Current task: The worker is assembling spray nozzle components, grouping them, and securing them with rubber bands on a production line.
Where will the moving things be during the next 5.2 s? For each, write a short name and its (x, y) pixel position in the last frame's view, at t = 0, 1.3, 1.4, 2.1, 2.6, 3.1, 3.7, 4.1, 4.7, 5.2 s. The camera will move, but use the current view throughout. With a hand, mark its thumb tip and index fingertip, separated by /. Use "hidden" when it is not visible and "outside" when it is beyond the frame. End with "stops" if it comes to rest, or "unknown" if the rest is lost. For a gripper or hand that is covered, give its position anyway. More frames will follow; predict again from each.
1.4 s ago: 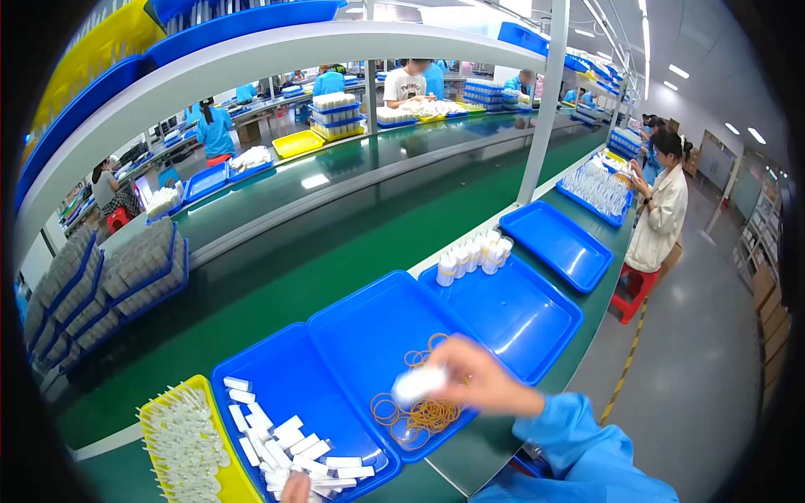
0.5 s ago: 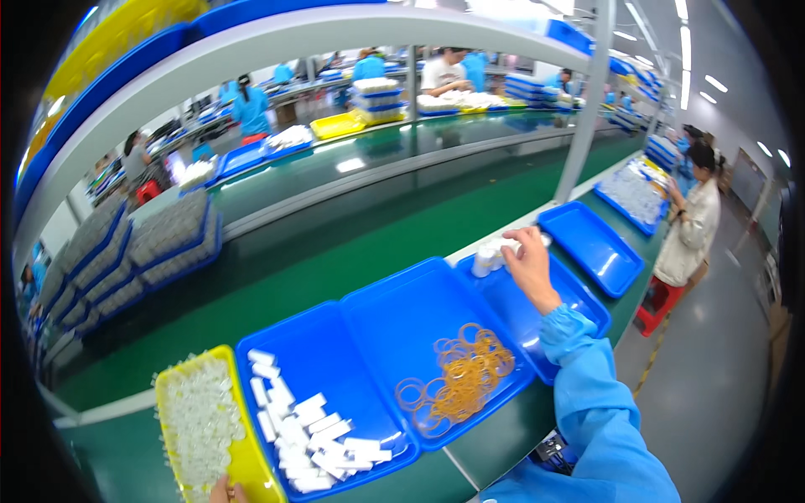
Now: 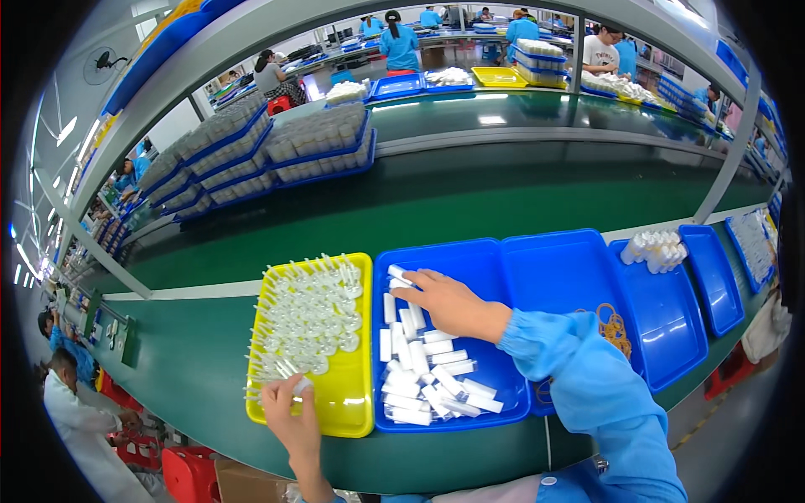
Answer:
white pronged nozzle base: (294, 381) (372, 422) (398, 432) (444, 427) (443, 432) (446, 437) (449, 448) (436, 428) (441, 429) (450, 432)
white rectangular sleeve: hidden (459, 310) (467, 339) (485, 371) (485, 376) (486, 384) (485, 419) (442, 403) (454, 409) (466, 411)
white rectangular sleeve: hidden hidden (472, 296) (472, 296) (472, 296) (472, 296) (472, 296) (475, 298) (470, 334) (463, 376)
left hand: (304, 393)/(296, 381) (367, 429)/(357, 420) (391, 436)/(383, 427) (439, 436)/(438, 424) (438, 440)/(437, 428) (441, 443)/(439, 432) (447, 452)/(438, 442) (435, 433)/(424, 423) (437, 435)/(440, 428) (446, 438)/(451, 430)
right hand: (428, 306)/(399, 291) (461, 321)/(450, 310) (470, 339)/(457, 332) (486, 372)/(476, 369) (486, 378)/(475, 375) (489, 383)/(478, 382) (487, 424)/(477, 420) (464, 323)/(460, 310) (474, 330)/(463, 322) (468, 368)/(457, 348)

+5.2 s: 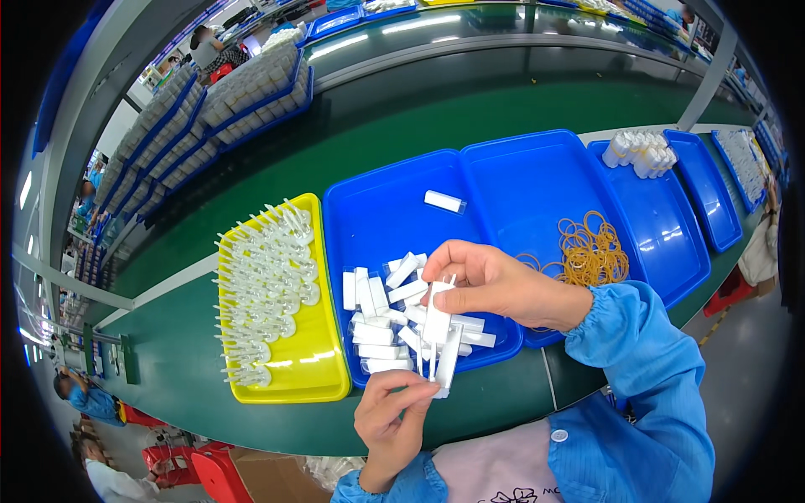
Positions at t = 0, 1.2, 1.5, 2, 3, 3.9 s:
white rectangular sleeve: (438, 314) (422, 348) (427, 351) hidden hidden hidden
white rectangular sleeve: (443, 200) (437, 291) (439, 305) (421, 347) hidden hidden
white rectangular sleeve: hidden hidden hidden (432, 273) (425, 293) (437, 358)
left hand: (431, 391)/(432, 382) (415, 385)/(418, 376) (423, 388)/(426, 378) (415, 380)/(404, 371) (428, 386)/(432, 378) (432, 400)/(416, 384)
right hand: (438, 307)/(423, 282) (441, 285)/(434, 285) (443, 302)/(435, 302) (433, 348)/(418, 339) (428, 256)/(410, 260) (437, 344)/(424, 332)

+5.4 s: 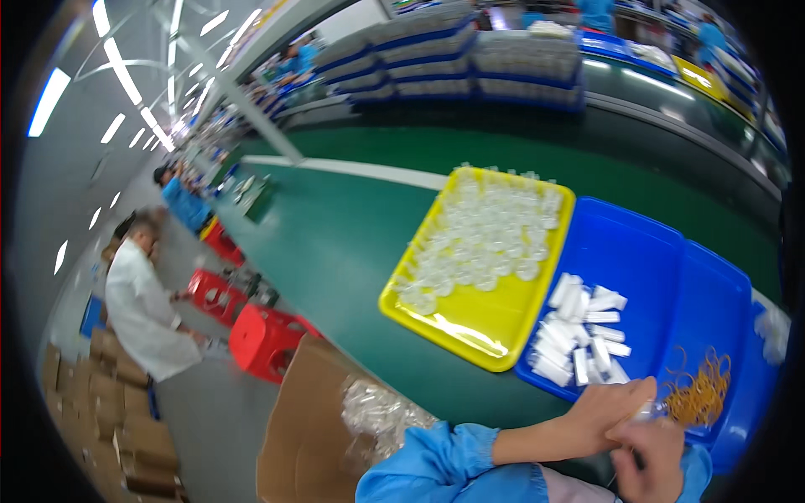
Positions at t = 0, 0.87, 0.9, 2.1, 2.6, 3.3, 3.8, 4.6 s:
white pronged nozzle base: (646, 412) (608, 438) (609, 443) (774, 335) hidden hidden hidden hidden
white pronged nozzle base: hidden hidden hidden (429, 314) (482, 331) (540, 376) (568, 394) (560, 393)
white rectangular sleeve: hidden hidden hidden hidden (617, 326) (617, 326) (617, 340) (585, 372)
white rectangular sleeve: hidden hidden hidden (605, 297) (605, 297) (627, 280) (640, 278) (640, 278)
left hand: (636, 423)/(640, 398) (609, 432)/(641, 390) (608, 431)/(642, 382) (431, 313)/(419, 282) (474, 347)/(480, 336) (535, 383)/(528, 372) (564, 400)/(563, 388) (559, 398)/(553, 381)
right hand: (611, 455)/(621, 440) (617, 453)/(639, 410) (607, 453)/(630, 419) unknown

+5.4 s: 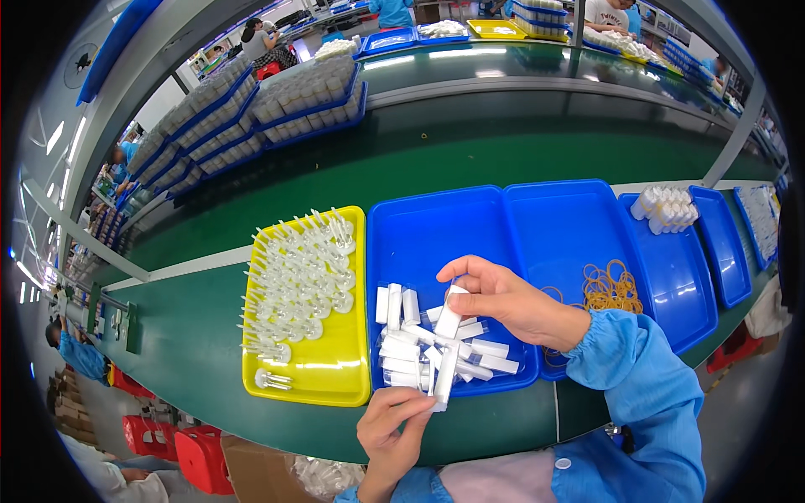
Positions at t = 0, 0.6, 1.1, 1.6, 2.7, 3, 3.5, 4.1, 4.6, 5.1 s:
white pronged nozzle base: (431, 399) (437, 403) (424, 402) (381, 385) (449, 399) (455, 406) (457, 411) (438, 393) (421, 389) (462, 402)
white rectangular sleeve: (452, 312) (448, 340) (429, 369) hidden hidden hidden hidden hidden hidden hidden
white rectangular sleeve: hidden hidden hidden (453, 314) (464, 324) (468, 338) (482, 354) (444, 364) hidden hidden
white rectangular sleeve: hidden hidden hidden hidden hidden hidden hidden (496, 341) (484, 334) (472, 326)
left hand: (429, 407)/(429, 399) (437, 410)/(434, 402) (417, 402)/(402, 389) (379, 390)/(371, 378) (444, 406)/(452, 398) (447, 418)/(460, 408) (443, 430)/(466, 411) (430, 396)/(422, 385) (415, 392)/(412, 380) (455, 411)/(464, 403)
right hand: (449, 303)/(440, 283) (447, 332)/(442, 313) (435, 368)/(425, 343) (451, 325)/(448, 308) (464, 299)/(458, 291) (463, 321)/(462, 306) (474, 340)/(473, 324) (478, 326)/(471, 302) (492, 340)/(466, 317) (480, 310)/(459, 291)

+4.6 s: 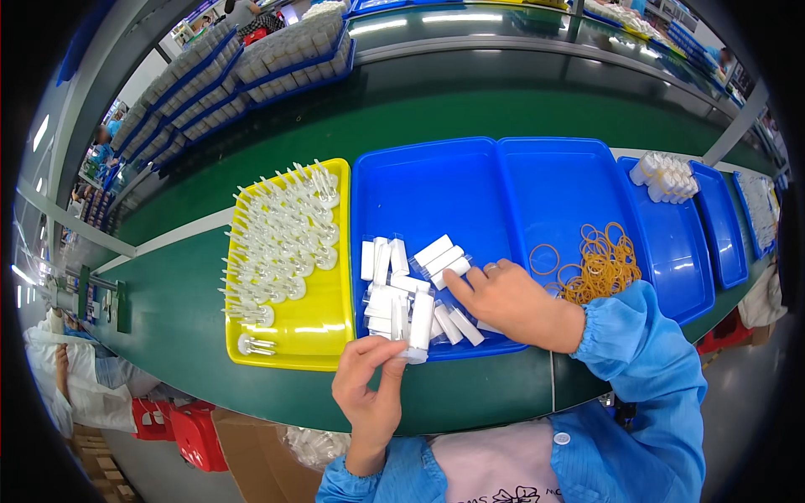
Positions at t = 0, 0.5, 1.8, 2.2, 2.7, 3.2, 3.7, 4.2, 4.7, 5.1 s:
white pronged nozzle base: (409, 352) (453, 367) (481, 411) (404, 373) (418, 380) (496, 343) (445, 365) (472, 382) (507, 367) (661, 240)
tan rubber band: (543, 259) (543, 259) (543, 259) (543, 259) (543, 253) (499, 349) (483, 409) (459, 387) (495, 377) (654, 250)
left hand: (402, 355)/(399, 342) (445, 376)/(455, 367) (505, 395)/(515, 340) (431, 392)/(418, 366) (459, 390)/(415, 320) (515, 362)/(500, 342) (432, 401)/(454, 356) (424, 384)/(441, 307) (493, 367)/(496, 318) (355, 364)/(352, 345)
right hand: (484, 299)/(457, 274) (472, 265)/(449, 244) (516, 363)/(501, 334) (570, 245)/(574, 236) (546, 244)/(547, 240) (490, 446)/(466, 444) (554, 473)/(536, 467) (492, 407)/(465, 343) (481, 398)/(483, 359) (641, 266)/(654, 236)

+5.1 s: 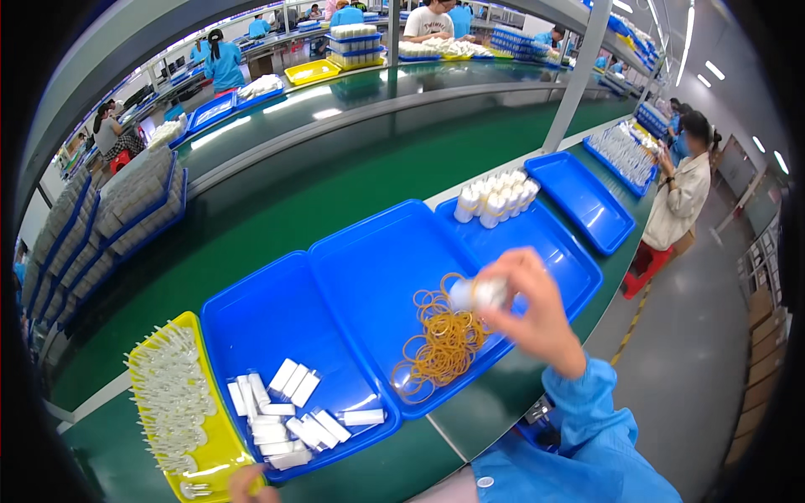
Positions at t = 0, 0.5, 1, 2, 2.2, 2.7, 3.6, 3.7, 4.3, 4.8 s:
white pronged nozzle base: (475, 294) (485, 212) (455, 239) hidden hidden hidden hidden hidden hidden hidden
white pronged nozzle base: hidden hidden (186, 476) (223, 475) (283, 488) (336, 468) (352, 467) (349, 469) (307, 457) (331, 460)
white rectangular sleeve: (362, 417) (362, 417) (362, 417) (327, 394) (321, 390) (327, 403) (340, 444) (339, 447) (304, 432) (337, 437)
white rectangular sleeve: (304, 389) (304, 389) (304, 389) (304, 389) (304, 389) (304, 389) (304, 389) (304, 389) (310, 365) (317, 400)
left hand: (259, 484)/(253, 469) (192, 486)/(177, 475) (192, 490)/(166, 469) (236, 482)/(222, 480) (283, 494)/(271, 491) (335, 477)/(326, 465) (353, 473)/(338, 462) (351, 473)/(336, 463) (308, 465)/(299, 454) (333, 467)/(331, 461)
right hand: (481, 314)/(483, 282) (479, 218)/(489, 194) (348, 352)/(316, 340) (363, 398)/(326, 383) (340, 388)/(321, 371) (332, 382)/(320, 367) (347, 434)/(336, 420) (346, 436)/(335, 421) (328, 364)/(319, 357) (312, 378)/(316, 385)

